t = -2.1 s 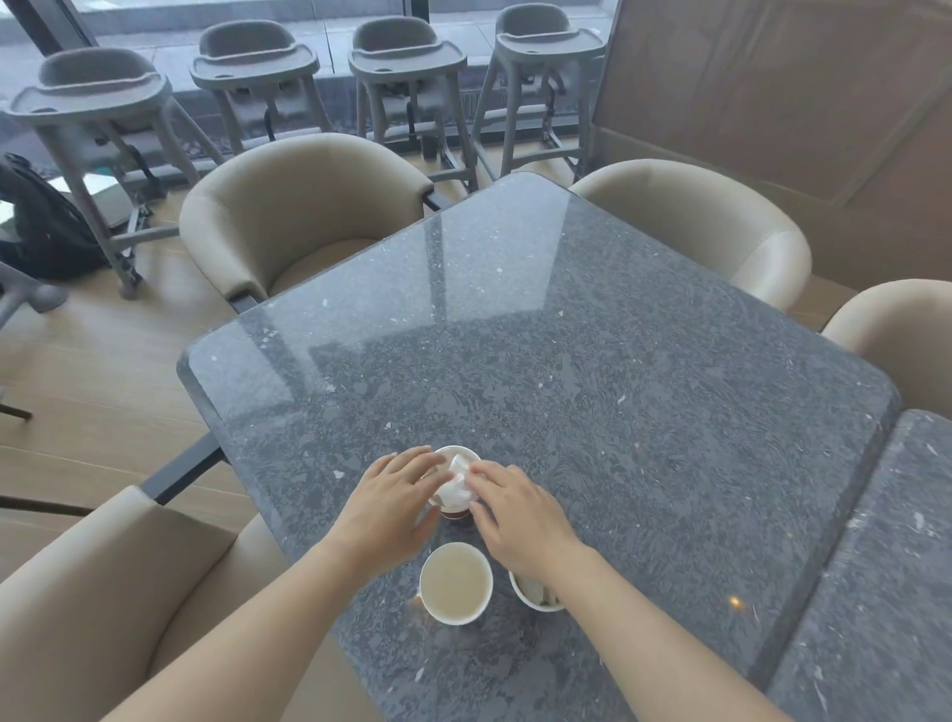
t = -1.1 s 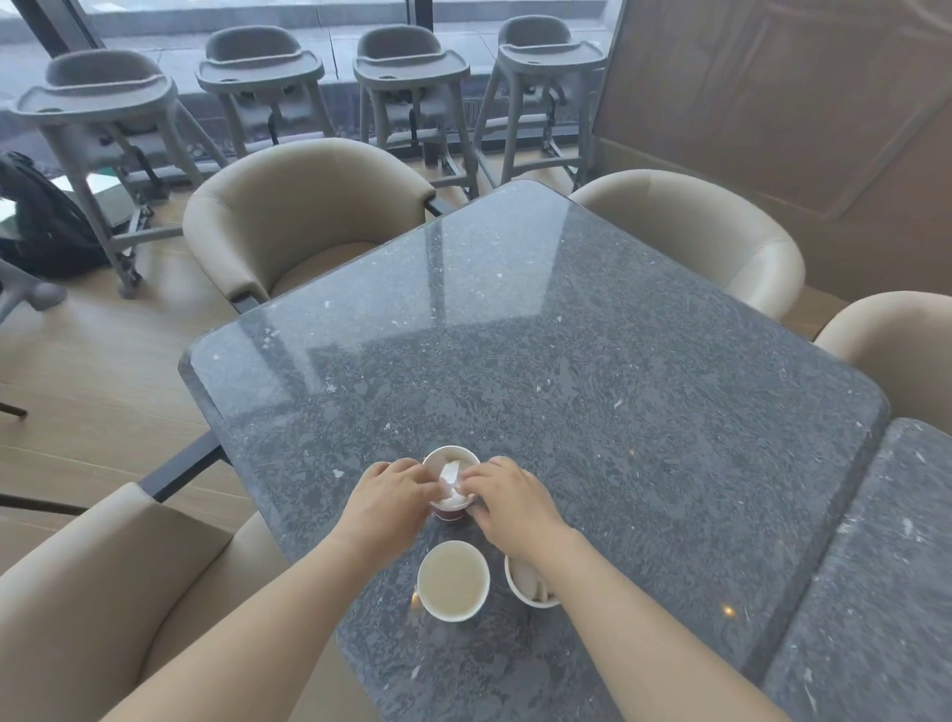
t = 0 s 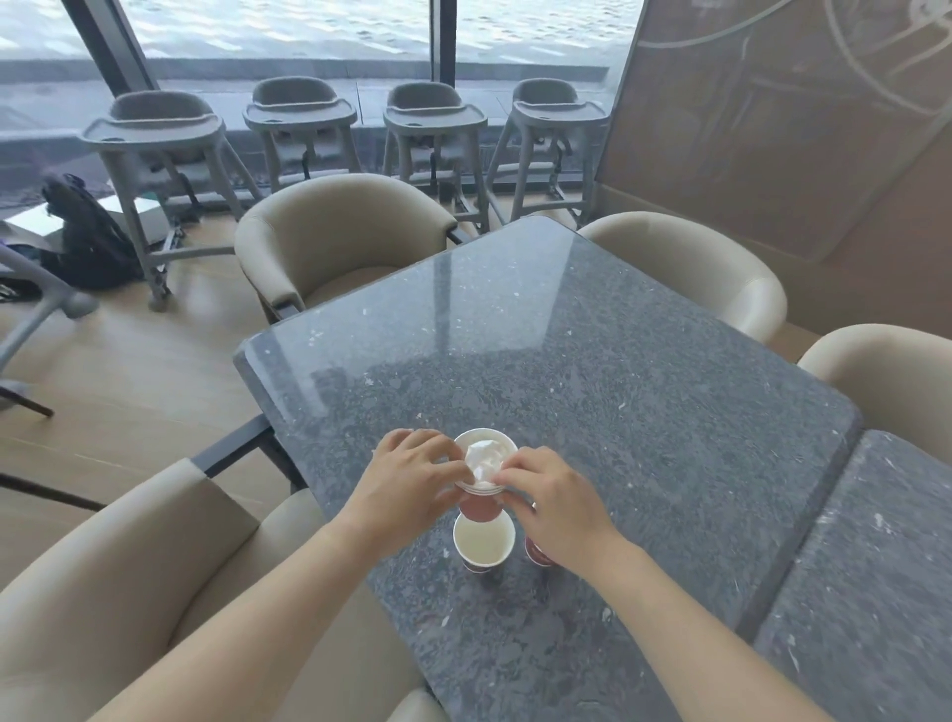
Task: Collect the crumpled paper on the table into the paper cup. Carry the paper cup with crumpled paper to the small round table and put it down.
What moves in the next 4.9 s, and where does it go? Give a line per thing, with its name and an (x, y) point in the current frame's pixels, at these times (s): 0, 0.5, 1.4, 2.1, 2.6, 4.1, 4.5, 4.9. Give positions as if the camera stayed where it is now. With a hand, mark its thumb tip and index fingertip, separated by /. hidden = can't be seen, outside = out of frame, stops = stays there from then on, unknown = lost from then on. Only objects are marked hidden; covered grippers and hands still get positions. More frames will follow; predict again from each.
stack of red paper cups with crumpled paper: (483, 472) (487, 517) (484, 516) (483, 512) (472, 501) outside outside hidden
stack of red paper cups with crumpled paper: (537, 548) (537, 548) (562, 525) (539, 503) (536, 498) outside outside hidden
left hand: (467, 506)/(468, 492) (466, 531)/(485, 523) (482, 514)/(497, 491) (487, 514)/(498, 493) (444, 525)/(475, 507) outside outside unknown
right hand: (497, 495)/(488, 481) (508, 531)/(501, 529) (543, 554)/(547, 491) (528, 544)/(530, 489) (533, 543)/(528, 526) outside outside unknown

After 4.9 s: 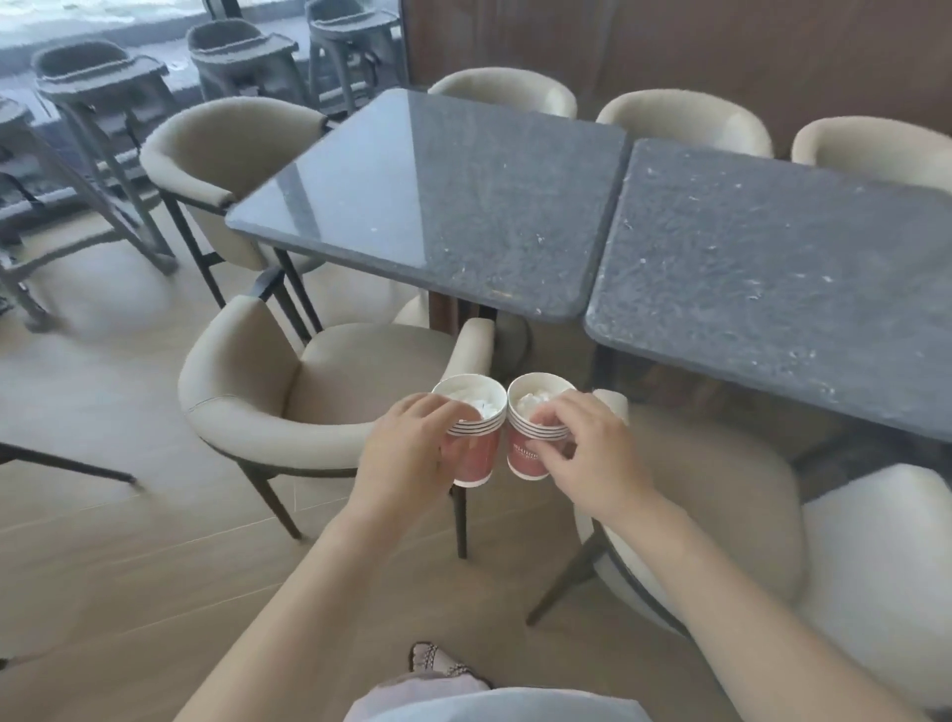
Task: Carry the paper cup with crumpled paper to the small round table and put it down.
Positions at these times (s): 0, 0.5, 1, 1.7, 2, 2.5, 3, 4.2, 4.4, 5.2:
stack of red paper cups with crumpled paper: (472, 427) outside outside hidden hidden outside hidden outside outside outside
stack of red paper cups with crumpled paper: (538, 424) outside outside hidden hidden hidden hidden hidden outside outside
left hand: (464, 437)/(472, 417) outside outside unknown
right hand: (533, 445)/(530, 427) outside outside unknown

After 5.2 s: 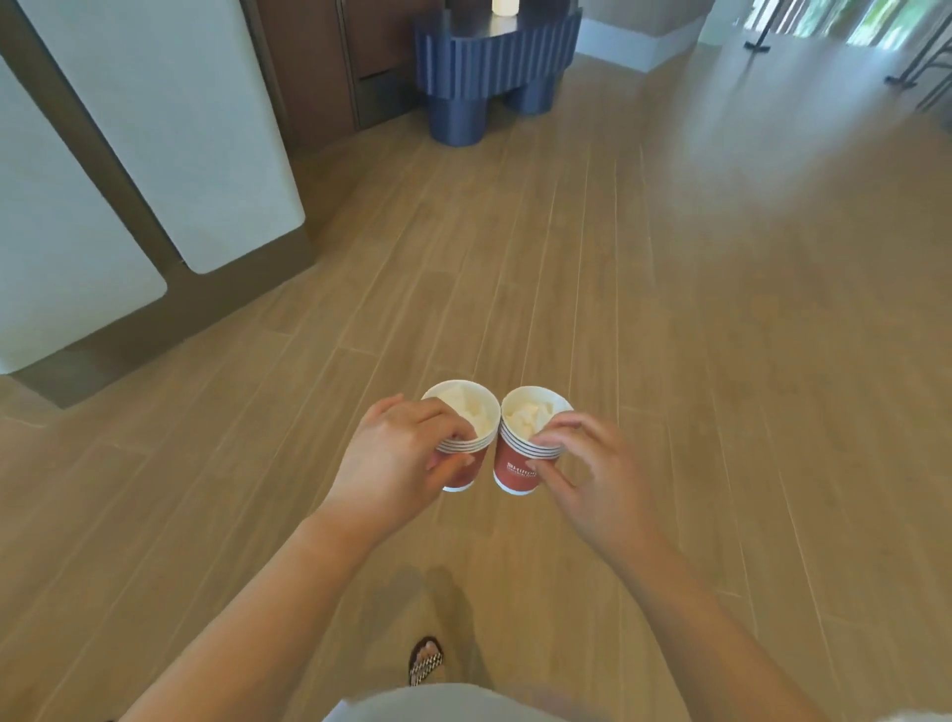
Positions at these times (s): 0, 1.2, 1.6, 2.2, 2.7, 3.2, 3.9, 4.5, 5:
stack of red paper cups with crumpled paper: (463, 432) (531, 37) (548, 13) outside outside outside outside outside (459, 2)
stack of red paper cups with crumpled paper: (530, 438) (555, 46) (567, 22) outside outside outside outside outside (465, 0)
left hand: (457, 466)/(459, 442) (531, 48)/(531, 41) (548, 23)/(547, 16) outside outside outside outside outside (462, 2)/(461, 5)
right hand: (530, 461)/(533, 443) (556, 58)/(559, 46) (568, 33)/(571, 24) (547, 4)/outside outside outside outside outside (470, 2)/(470, 3)

